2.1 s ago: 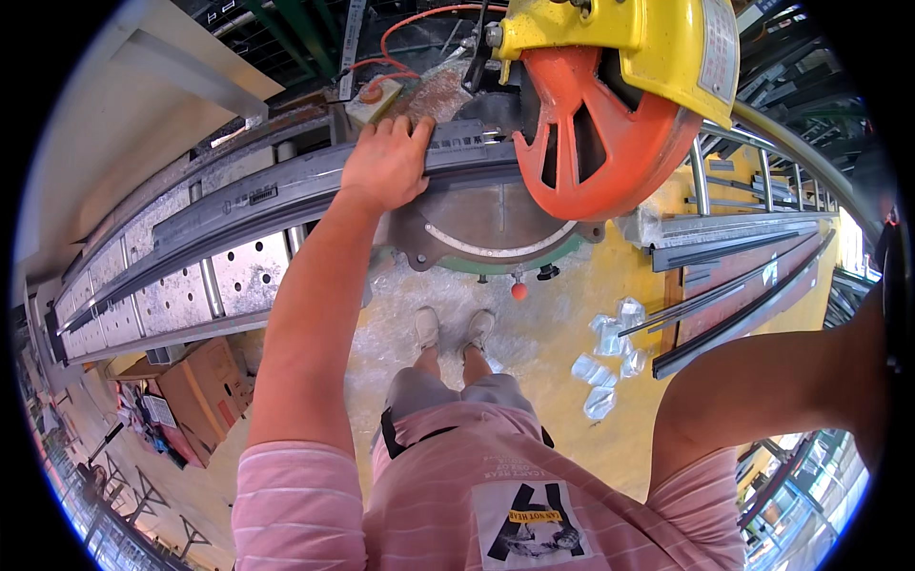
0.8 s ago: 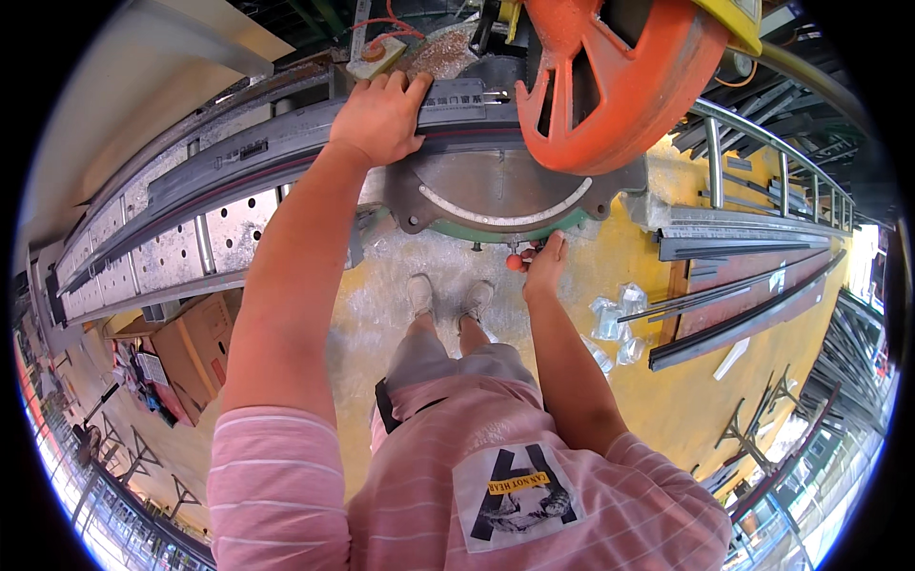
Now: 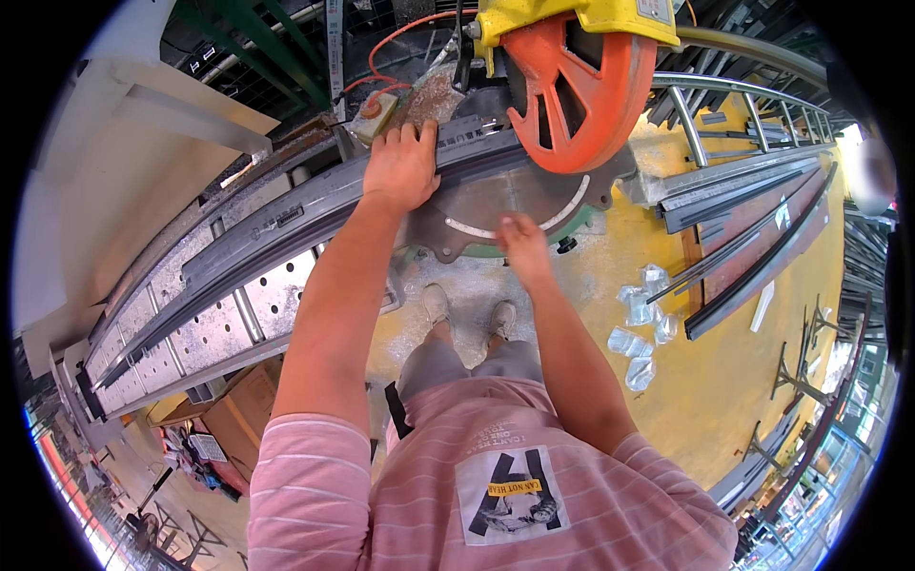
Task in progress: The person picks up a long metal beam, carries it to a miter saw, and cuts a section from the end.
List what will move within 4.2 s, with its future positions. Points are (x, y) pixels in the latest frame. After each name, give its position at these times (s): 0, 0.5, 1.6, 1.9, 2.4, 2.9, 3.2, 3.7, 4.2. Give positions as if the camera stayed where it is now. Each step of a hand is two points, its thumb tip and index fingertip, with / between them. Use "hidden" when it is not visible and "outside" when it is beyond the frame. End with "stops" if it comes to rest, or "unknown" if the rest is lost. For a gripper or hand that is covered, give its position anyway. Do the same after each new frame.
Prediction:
right hand: (513, 219)/(508, 218) (434, 188)/(429, 187) (437, 194)/(432, 189) (435, 193)/(429, 190) (582, 173)/(577, 168) (596, 1)/outside (597, 8)/(589, 5) (687, 23)/(671, 26) (448, 180)/(441, 191)

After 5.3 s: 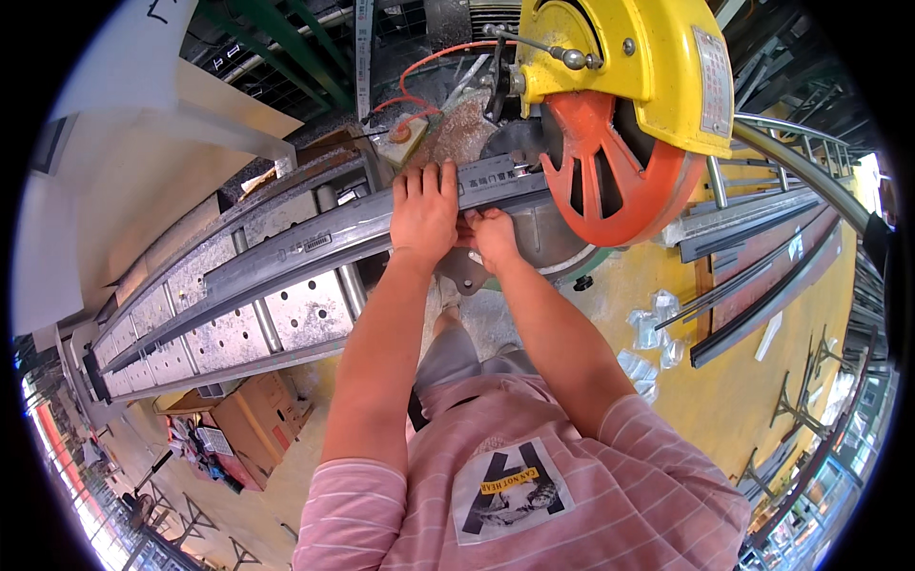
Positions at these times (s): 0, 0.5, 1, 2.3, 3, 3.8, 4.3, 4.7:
yellow miter saw head with orange guard: (629, 103) (629, 103) (617, 205) (627, 293) (626, 302) (627, 305) (626, 319) (619, 259)
right hand: (467, 211)/(458, 215) (734, 271)/(721, 239) unknown

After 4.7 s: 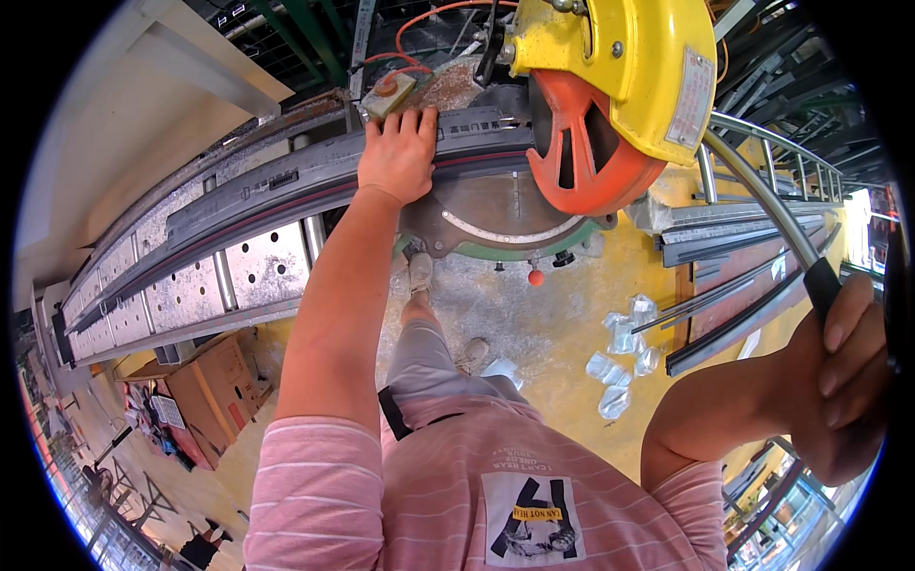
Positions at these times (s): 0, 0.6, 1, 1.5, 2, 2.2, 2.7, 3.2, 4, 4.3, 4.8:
yellow miter saw head with orange guard: (618, 86) (644, 90) (618, 105) (579, 118) (567, 127) (561, 132) (558, 135) (555, 137) (551, 137) (555, 137) (617, 82)

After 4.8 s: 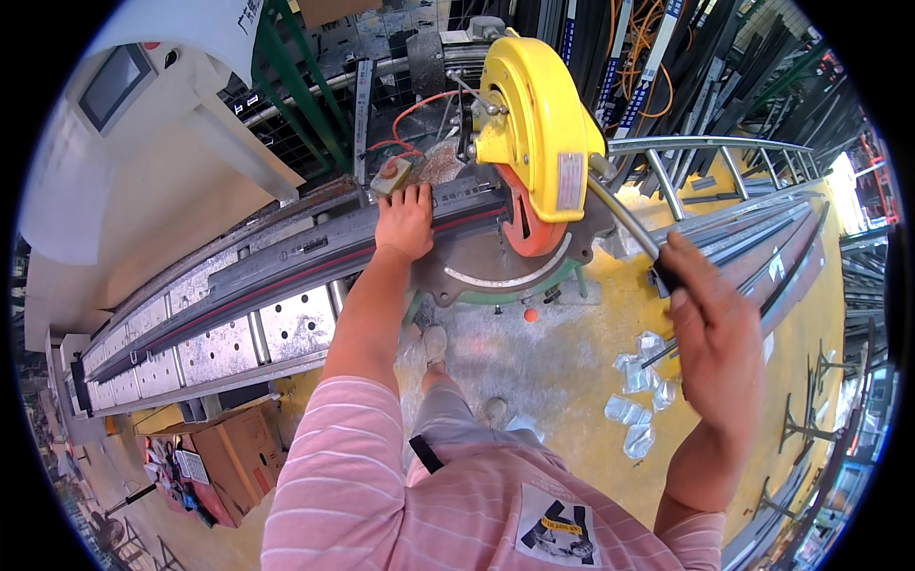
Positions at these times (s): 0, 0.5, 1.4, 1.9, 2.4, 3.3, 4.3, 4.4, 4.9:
yellow miter saw head with orange guard: (538, 136) (548, 87) (527, 119) stops
long dark metal beam: (312, 270) (309, 269) (304, 292) (305, 307) (306, 303) (313, 302) (322, 300) (319, 300) (312, 303)
shorter gray metal beam with printed film: (343, 231) (340, 232) (343, 253) (351, 271) (339, 270) stops
small metal offcut: hidden hidden (527, 209) (498, 193) (507, 358) hidden hidden hidden hidden
left hand: (427, 232)/(423, 185) (421, 232)/(417, 184) (417, 256)/(413, 206) (411, 279)/(408, 228) (419, 276)/(415, 225) stops
right hand: (681, 297)/(673, 256) (730, 16)/outside (522, 235)/(546, 193) (493, 213)/(512, 194) (510, 363)/(508, 365) (515, 384)/(513, 380) (499, 274)/(502, 240) (496, 277)/(500, 245) (521, 353)/(516, 346)

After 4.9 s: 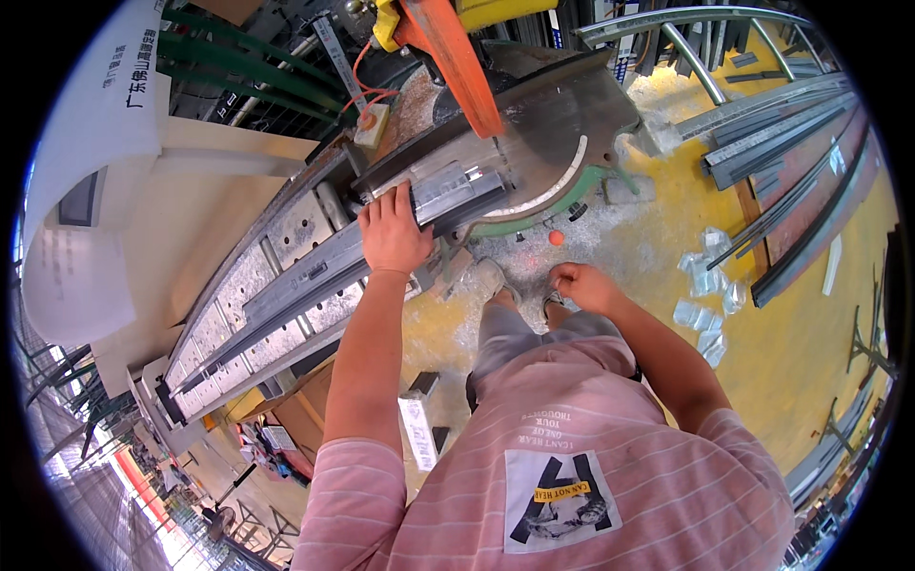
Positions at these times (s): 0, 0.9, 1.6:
long dark metal beam: (329, 285) (309, 300) (309, 300)
shorter gray metal beam with printed film: (343, 248) (327, 252) (319, 234)
left hand: (426, 228)/(404, 181) (401, 237)/(374, 193) (329, 258)/(300, 229)
right hand: (558, 283)/(554, 274) (629, 326)/(625, 319) (615, 327)/(615, 317)

